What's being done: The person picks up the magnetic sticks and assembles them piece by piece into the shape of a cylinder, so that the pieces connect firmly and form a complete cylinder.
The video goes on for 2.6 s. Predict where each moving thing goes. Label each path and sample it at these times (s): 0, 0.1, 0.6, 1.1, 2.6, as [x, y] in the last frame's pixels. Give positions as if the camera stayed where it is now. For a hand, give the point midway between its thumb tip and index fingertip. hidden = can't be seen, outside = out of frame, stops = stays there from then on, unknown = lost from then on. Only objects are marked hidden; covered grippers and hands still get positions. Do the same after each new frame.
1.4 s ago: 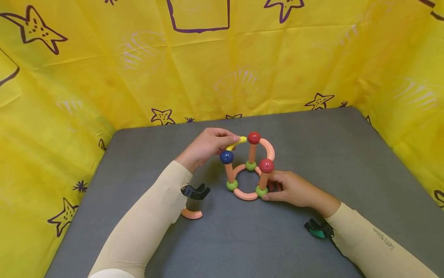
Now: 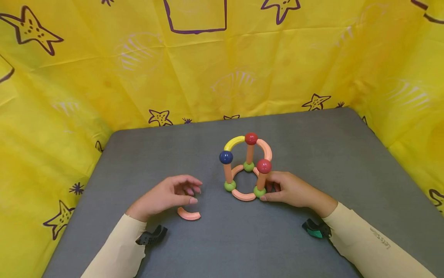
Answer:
peach curved magnetic stick: [188, 215] [191, 216] [194, 205] [216, 190] [246, 169]
left hand: [196, 195] [197, 206] [197, 210] [220, 195] [252, 176]

